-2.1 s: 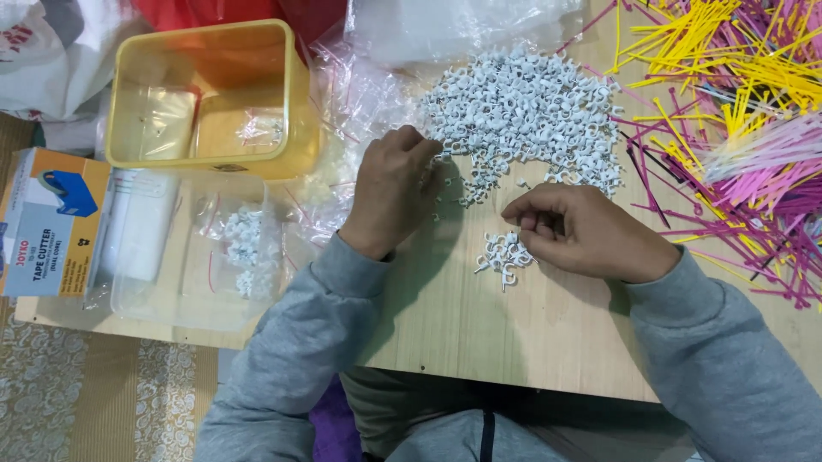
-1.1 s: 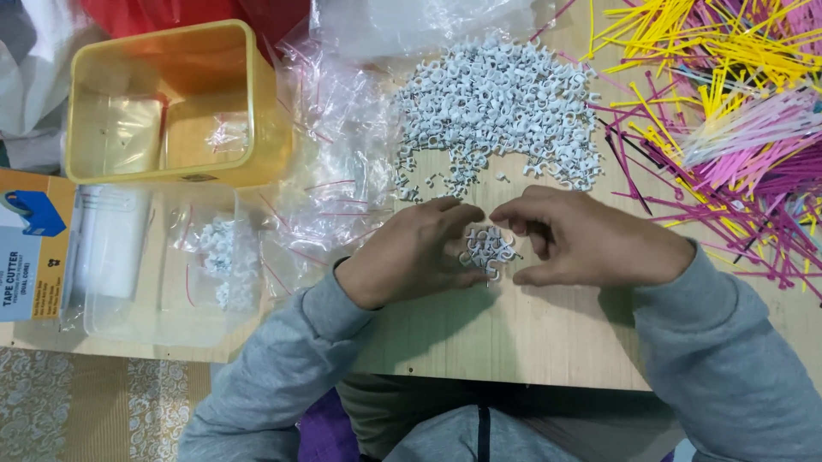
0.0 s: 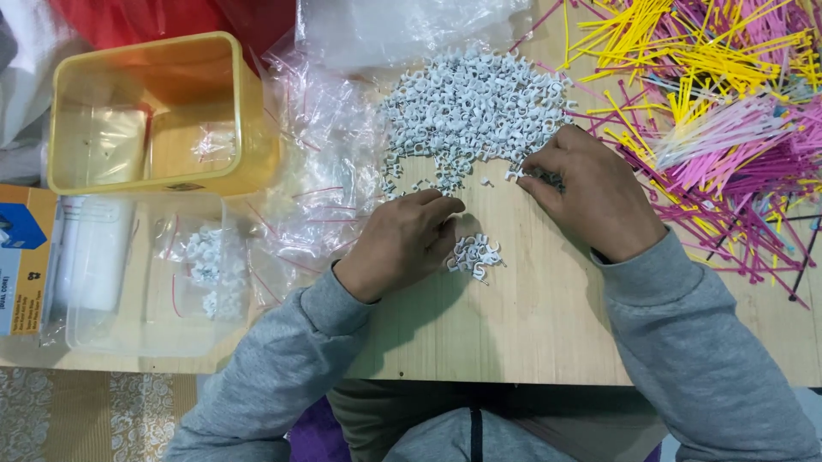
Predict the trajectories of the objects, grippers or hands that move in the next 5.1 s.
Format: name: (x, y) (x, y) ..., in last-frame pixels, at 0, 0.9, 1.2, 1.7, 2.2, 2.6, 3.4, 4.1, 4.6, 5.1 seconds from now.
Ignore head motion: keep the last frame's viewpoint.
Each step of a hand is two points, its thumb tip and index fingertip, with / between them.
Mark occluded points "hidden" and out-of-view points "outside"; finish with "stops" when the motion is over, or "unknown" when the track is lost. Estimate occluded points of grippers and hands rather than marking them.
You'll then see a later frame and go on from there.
left hand: (450, 223)/(462, 209) (447, 226)/(459, 211) (446, 226)/(458, 211) (456, 240)/(470, 227) (453, 254)/(467, 229) (452, 274)/(463, 229) (474, 276)/(479, 250) (422, 219)/(428, 194) (424, 200)/(427, 197) (437, 206)/(437, 210)
right hand: (525, 179)/(523, 164) (524, 168)/(531, 166) (530, 155)/(531, 154) (500, 205)/(492, 199) (514, 183)/(511, 163) (502, 209)/(502, 197) (497, 269)/(482, 236) (502, 204)/(497, 189) (490, 202)/(484, 186) (584, 169)/(573, 153)

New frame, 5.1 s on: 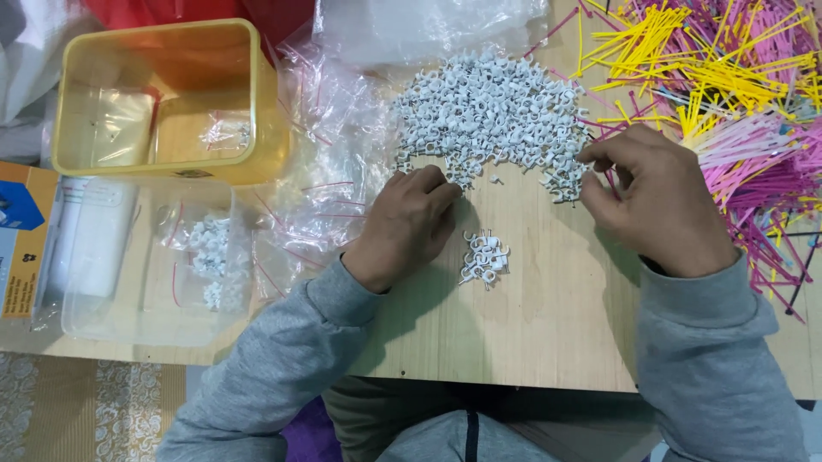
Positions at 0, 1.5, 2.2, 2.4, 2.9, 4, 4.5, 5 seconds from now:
left hand: (443, 207)/(444, 210) (471, 241)/(477, 217) (477, 246)/(490, 226) (475, 248)/(493, 230) (392, 202)/(402, 187) (394, 206)/(400, 199) (438, 211)/(446, 204) (458, 296)/(465, 216)
right hand: (591, 177)/(581, 161) (500, 228)/(492, 220) (506, 229)/(494, 214) (510, 226)/(499, 209) (518, 239)/(498, 214) (493, 261)/(483, 222) (491, 272)/(482, 219) (493, 297)/(477, 217)

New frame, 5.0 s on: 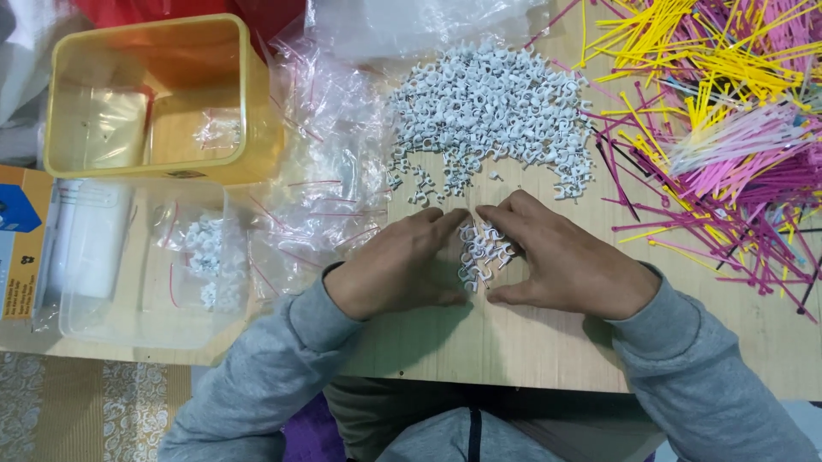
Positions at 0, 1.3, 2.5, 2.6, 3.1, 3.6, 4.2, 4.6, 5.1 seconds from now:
small clear zip bag: hidden hidden hidden hidden hidden (330, 169) (462, 178) (479, 188) (486, 196)
left hand: (457, 296)/(465, 214) (383, 199)/(379, 170) (338, 190)/(339, 189) (338, 181)/(340, 183) (344, 193)/(345, 182) (330, 141)/(336, 146) (445, 199)/(447, 198) (482, 223)/(484, 221) (475, 230)/(472, 226)
right hand: (493, 297)/(478, 214) (494, 250)/(492, 220) (493, 246)/(488, 217) (493, 247)/(489, 217) (493, 246)/(487, 217) (494, 245)/(488, 218) (475, 238)/(481, 199) (485, 225)/(483, 212) (498, 208)/(490, 212)

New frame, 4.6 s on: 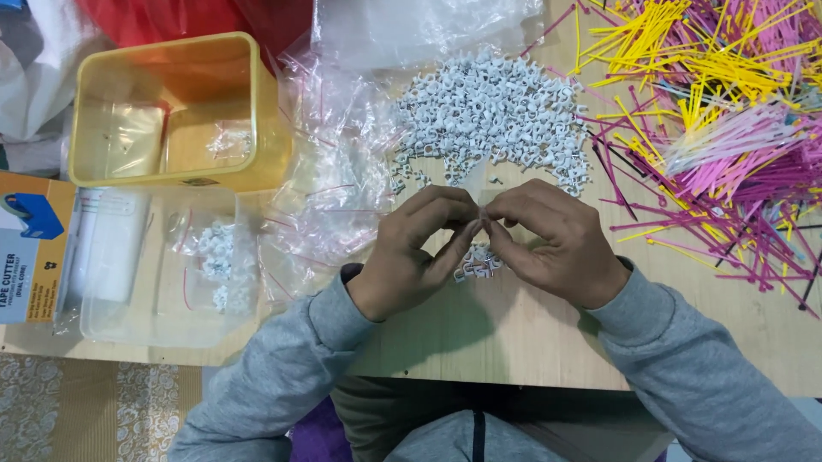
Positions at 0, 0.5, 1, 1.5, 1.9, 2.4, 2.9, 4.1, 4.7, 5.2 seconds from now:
small bunch of white cable clips: (478, 263) (478, 263) (478, 263) (478, 263) (478, 263) (478, 263) (478, 263) (458, 268) (472, 259) (476, 265)
small clear zip bag: (474, 187) (481, 195) (474, 218) (406, 168) (407, 176) (439, 198) (467, 220) (434, 195) (443, 211) (443, 212)
left hand: (477, 221)/(480, 218) (472, 229)/(469, 224) (487, 231)/(483, 184) (427, 177)/(383, 123) (433, 185)/(394, 130) (461, 211)/(441, 151) (474, 232)/(476, 183) (450, 212)/(438, 155) (460, 231)/(452, 174) (460, 231)/(449, 171)
right hand: (481, 223)/(479, 211) (493, 207)/(486, 210) (496, 202)/(483, 210) (438, 228)/(422, 203) (434, 234)/(426, 211) (496, 209)/(490, 206) (485, 214)/(485, 219) (428, 293)/(451, 256) (456, 265)/(466, 248) (458, 268)/(466, 238)

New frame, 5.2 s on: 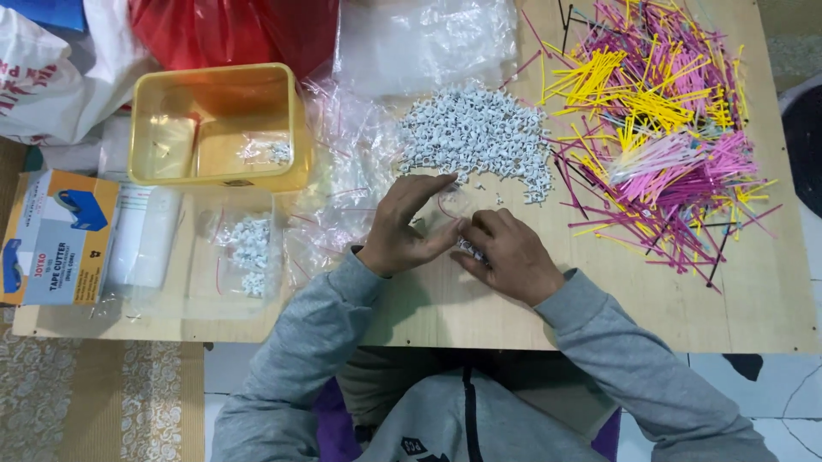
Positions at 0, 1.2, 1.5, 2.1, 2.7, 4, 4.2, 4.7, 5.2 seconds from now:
small bunch of white cable clips: (471, 249) (517, 233) (509, 208) (492, 216) (461, 246) (437, 225) stops
small clear zip bag: (450, 205) (457, 235) (461, 240) (460, 240) (460, 241) (442, 216) (442, 218) stops
left hand: (462, 220)/(455, 174) (476, 247)/(470, 203) (480, 254)/(472, 210) (481, 256)/(473, 215) (482, 254)/(473, 216) (455, 223)/(445, 188) (458, 227)/(450, 191) (460, 229)/(453, 193) (462, 231)/(454, 196)
right hand: (455, 254)/(460, 231) (526, 194)/(514, 211) (545, 159)/(502, 193) (534, 172)/(486, 208) (531, 188)/(479, 222) (444, 277)/(481, 225) (458, 253)/(474, 237) (457, 244)/(474, 249) (526, 186)/(524, 214)

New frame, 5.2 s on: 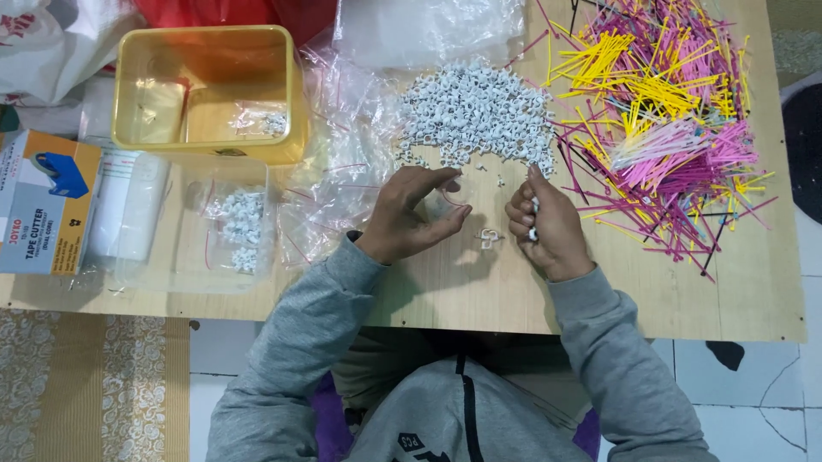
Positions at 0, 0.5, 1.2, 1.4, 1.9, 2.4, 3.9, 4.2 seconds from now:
small bunch of white cable clips: (438, 207) (452, 222) stops
small clear zip bag: (443, 200) (456, 217) stops
left hand: (466, 209)/(460, 172) (478, 231)/(475, 191) stops
right hand: (531, 167)/(528, 195) (552, 140)/(530, 174) (534, 154)/(490, 194) (536, 156)/(490, 195) (543, 181)/(474, 172) (467, 267)/(466, 252) (496, 264)/(481, 251) (496, 258)/(488, 250)

